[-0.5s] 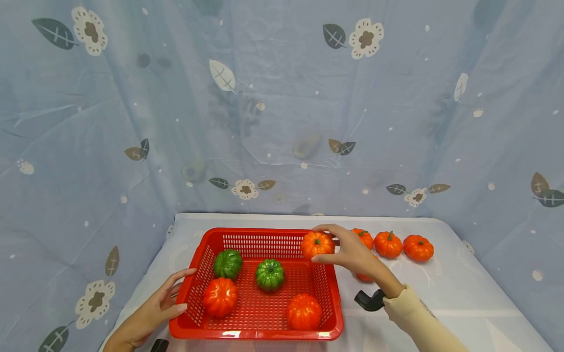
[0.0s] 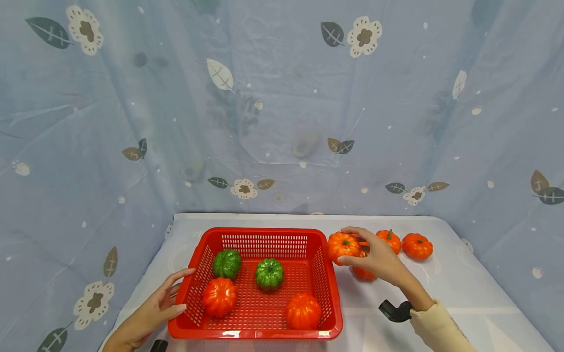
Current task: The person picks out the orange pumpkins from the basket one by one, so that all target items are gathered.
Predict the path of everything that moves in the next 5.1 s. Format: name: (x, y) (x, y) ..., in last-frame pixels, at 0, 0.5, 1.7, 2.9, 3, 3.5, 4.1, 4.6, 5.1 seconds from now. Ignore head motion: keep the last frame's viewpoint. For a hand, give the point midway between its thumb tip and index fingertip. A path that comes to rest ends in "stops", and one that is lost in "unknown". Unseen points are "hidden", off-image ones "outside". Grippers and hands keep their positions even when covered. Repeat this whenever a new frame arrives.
orange pumpkin: (344, 247) (376, 254) (400, 266) stops
right hand: (338, 245) (373, 249) (401, 263) (392, 246) (382, 244) (325, 240) (275, 253) (243, 269) (218, 288)

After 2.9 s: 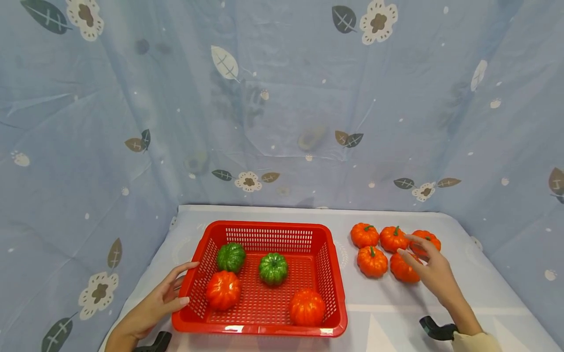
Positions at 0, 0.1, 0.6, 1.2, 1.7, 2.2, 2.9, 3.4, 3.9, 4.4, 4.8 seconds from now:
orange pumpkin: (223, 290) (223, 290) (223, 290) (223, 290) (223, 290) (223, 290) (224, 296) (240, 303) (245, 292) (247, 269) (256, 258)
right hand: (400, 244) (389, 241) (330, 237) (279, 250) (247, 264) (221, 283) (218, 305) (233, 309) (238, 296) (238, 271) (251, 259)

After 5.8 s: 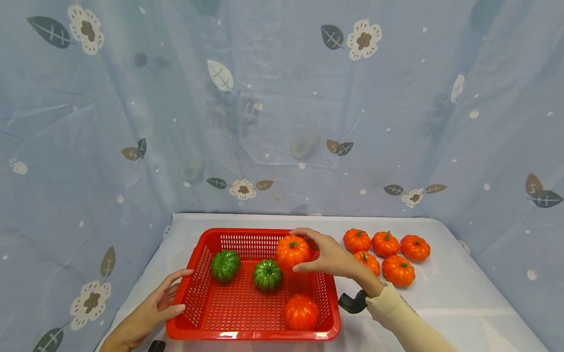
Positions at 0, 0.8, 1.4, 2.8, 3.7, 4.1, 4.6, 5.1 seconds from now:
orange pumpkin: (293, 253) (337, 251) (382, 257) (434, 271) (430, 272) stops
right hand: (289, 252) (336, 249) (381, 255) (437, 269) (434, 267) (433, 251) (387, 240) (344, 240)

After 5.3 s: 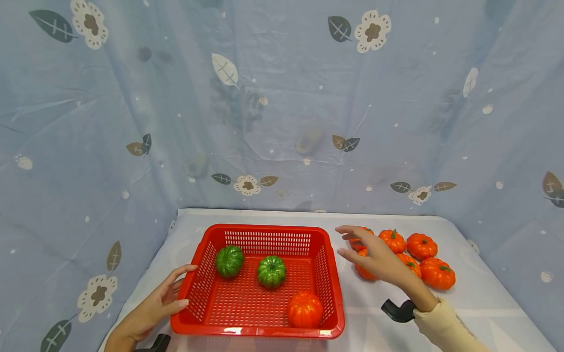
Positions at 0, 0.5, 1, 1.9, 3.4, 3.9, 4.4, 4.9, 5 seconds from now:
orange pumpkin: (305, 310) (305, 310) (305, 310) (303, 311) (278, 296) (275, 281) (278, 272) (289, 264) (293, 263)
right hand: (335, 241) (303, 254) (284, 278) (290, 313) (271, 298) (268, 282) (273, 271) (285, 262) (289, 261)

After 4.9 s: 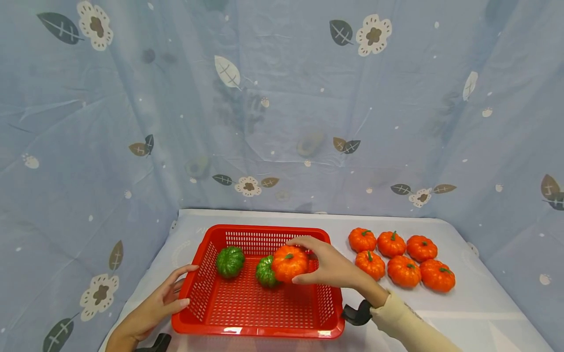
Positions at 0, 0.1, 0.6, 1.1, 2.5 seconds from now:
orange pumpkin: (290, 264) (293, 263) (320, 259) (347, 260) (382, 295)
right hand: (286, 262) (290, 262) (318, 259) (346, 258) (381, 292)

